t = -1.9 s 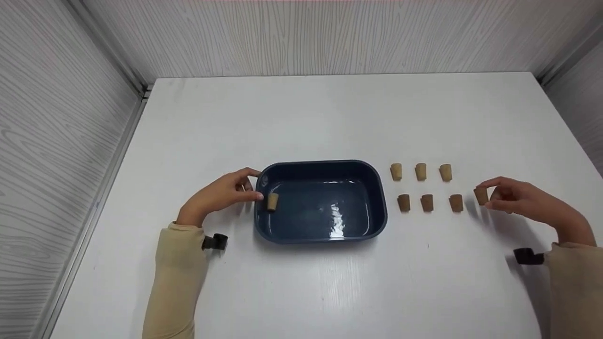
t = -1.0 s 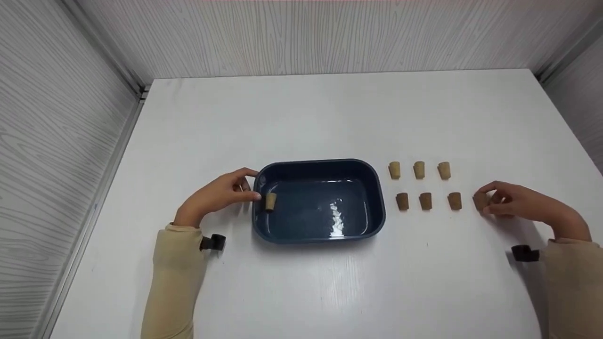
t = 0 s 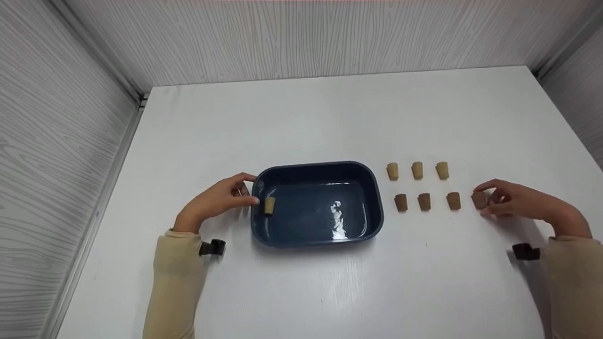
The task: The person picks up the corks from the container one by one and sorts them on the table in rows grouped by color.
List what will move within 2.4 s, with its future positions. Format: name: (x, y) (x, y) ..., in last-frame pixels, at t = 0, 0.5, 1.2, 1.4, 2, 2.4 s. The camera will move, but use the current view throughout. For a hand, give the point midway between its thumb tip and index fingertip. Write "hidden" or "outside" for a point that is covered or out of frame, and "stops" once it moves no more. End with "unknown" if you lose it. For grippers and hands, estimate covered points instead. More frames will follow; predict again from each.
right hand: (472, 197) (475, 197) (489, 181) (481, 180) (435, 155) (378, 142)

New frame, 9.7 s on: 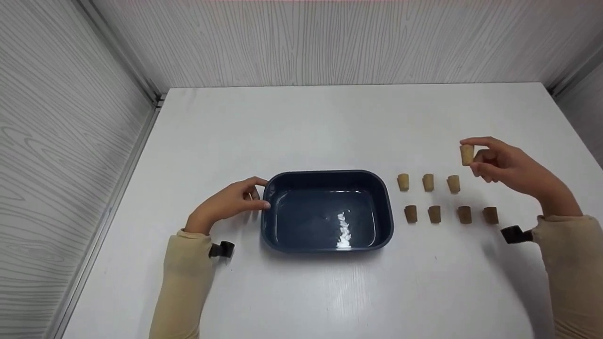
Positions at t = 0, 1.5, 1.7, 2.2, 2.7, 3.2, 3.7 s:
light tan cork: (466, 154) (481, 186) (480, 185) stops
left hand: (268, 192) (268, 192) (268, 192) (268, 191) (268, 193) (256, 175) (253, 161)
right hand: (462, 151) (475, 181) (473, 181) (471, 178) (472, 177) (520, 147) (498, 134)

